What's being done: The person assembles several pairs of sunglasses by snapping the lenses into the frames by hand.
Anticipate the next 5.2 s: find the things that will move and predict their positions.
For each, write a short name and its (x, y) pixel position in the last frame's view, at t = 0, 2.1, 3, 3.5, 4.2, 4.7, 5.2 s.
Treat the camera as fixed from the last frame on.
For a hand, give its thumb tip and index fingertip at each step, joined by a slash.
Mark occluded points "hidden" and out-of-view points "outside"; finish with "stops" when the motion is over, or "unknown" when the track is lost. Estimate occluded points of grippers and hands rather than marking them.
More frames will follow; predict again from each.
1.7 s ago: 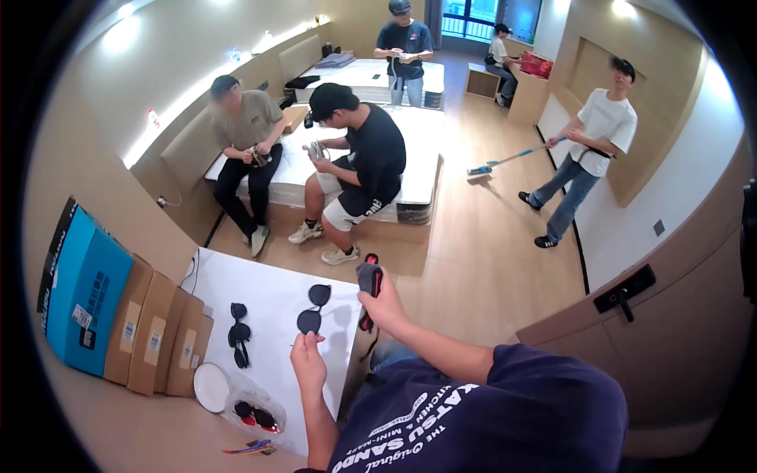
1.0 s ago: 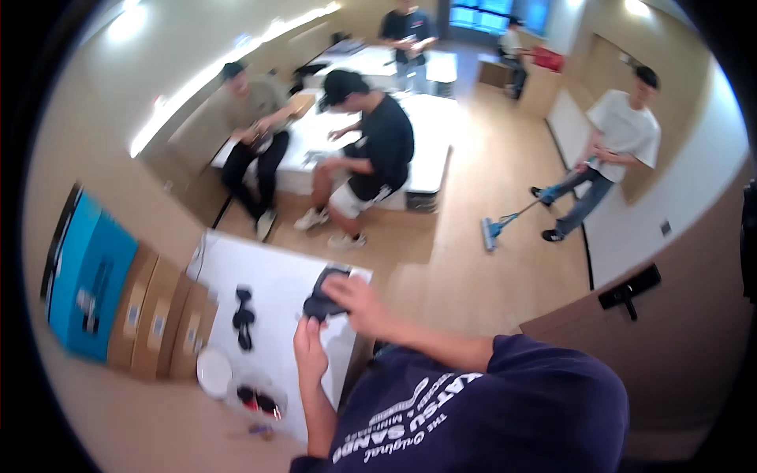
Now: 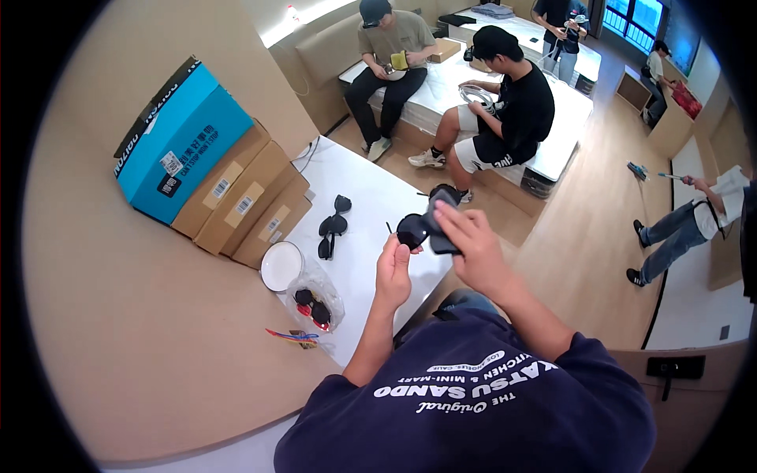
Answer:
round black sunglasses with thin arms: (427, 216) (413, 208) (442, 229) (441, 223) (429, 218) (381, 200) (415, 224)
gray and red cleaning cloth: (444, 225) hidden (457, 211) (421, 243) (407, 239) (441, 204) (417, 261)
left hand: (405, 243)/(419, 240) (395, 236)/(409, 236) (415, 249)/(426, 256) (416, 251)/(425, 252) (404, 247)/(412, 245) (368, 234)/(381, 231) (391, 251)/(398, 250)

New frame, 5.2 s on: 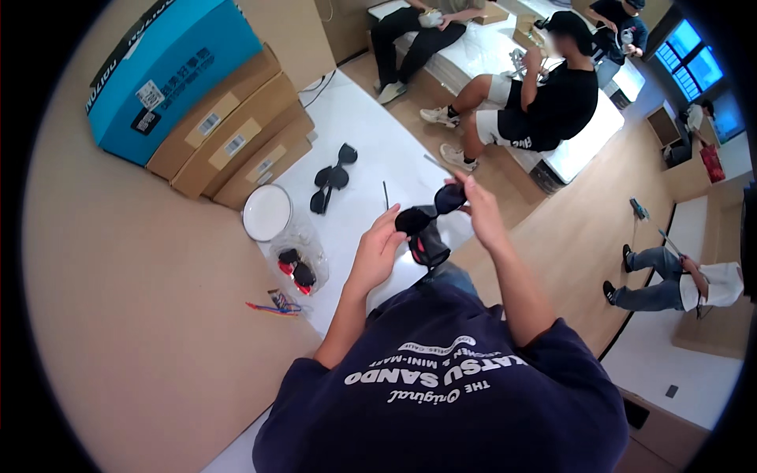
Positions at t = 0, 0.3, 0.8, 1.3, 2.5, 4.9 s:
round black sunglasses with thin arms: (432, 210) (427, 217) (430, 224) (393, 232) hidden hidden
left hand: (399, 236)/(406, 235) (397, 234)/(400, 229) (399, 237)/(404, 238) (352, 235)/(365, 227) (329, 283)/(340, 283) unknown
right hand: (471, 178)/(452, 177) (469, 195)/(446, 194) (466, 197)/(444, 211) (415, 225)/(410, 231) (304, 282)/(301, 288) unknown

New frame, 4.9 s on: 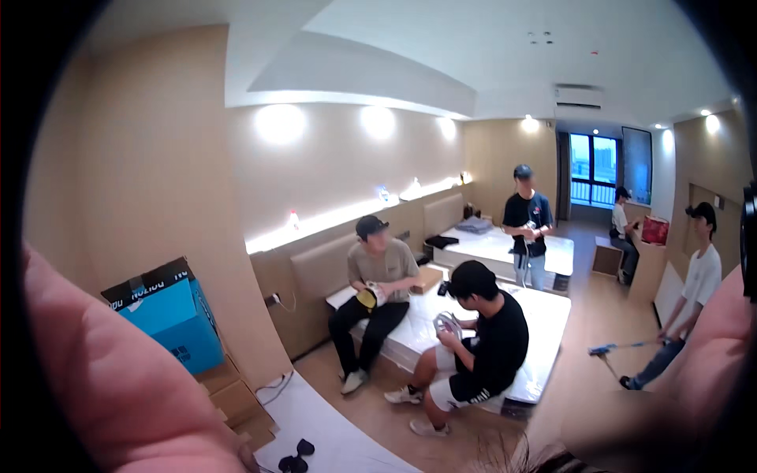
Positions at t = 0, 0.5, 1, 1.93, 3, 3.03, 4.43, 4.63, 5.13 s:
black sunglasses with thick frame: (302, 455) (302, 455) (302, 455) (324, 454) (382, 466) (383, 465) (383, 451) (384, 448) (380, 445)
left hand: (140, 454)/(154, 331) outside/(406, 436) (195, 408)/(183, 390) (319, 461)/(316, 457) (377, 470)/(375, 467) (379, 471)/(377, 468) (356, 457)/(366, 460) (355, 458)/(367, 462) (348, 459)/(358, 465)
right hand: (693, 279)/(657, 175) (611, 310)/(585, 218) unknown

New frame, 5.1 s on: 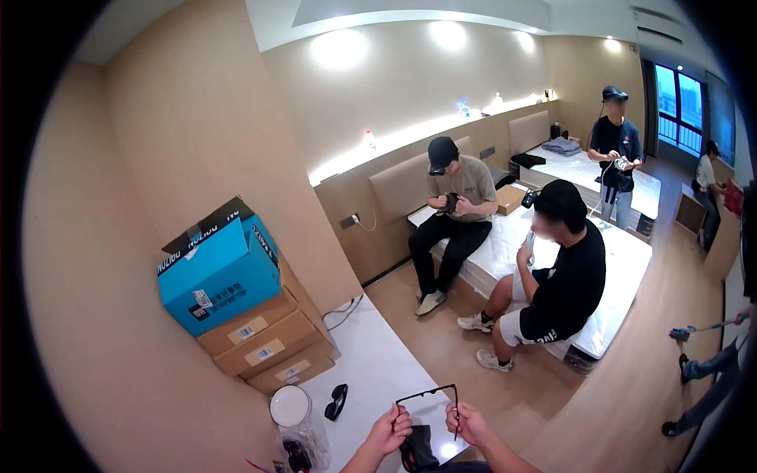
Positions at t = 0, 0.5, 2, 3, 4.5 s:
gray and red cleaning cloth: (418, 449) (418, 449) (411, 443) (484, 377) (454, 398)
black sunglasses with thick frame: (427, 394) (421, 403) (342, 380) (418, 380) (435, 416)
left hand: (392, 404)/(400, 412) (384, 405)/(396, 421) (339, 402)/(350, 413) (404, 409)/(406, 419) (418, 431)/(415, 443)
right hand: (459, 402)/(448, 410) (456, 403)/(444, 413) (407, 451)/(415, 430) (471, 388)/(474, 369) (457, 417)/(439, 394)

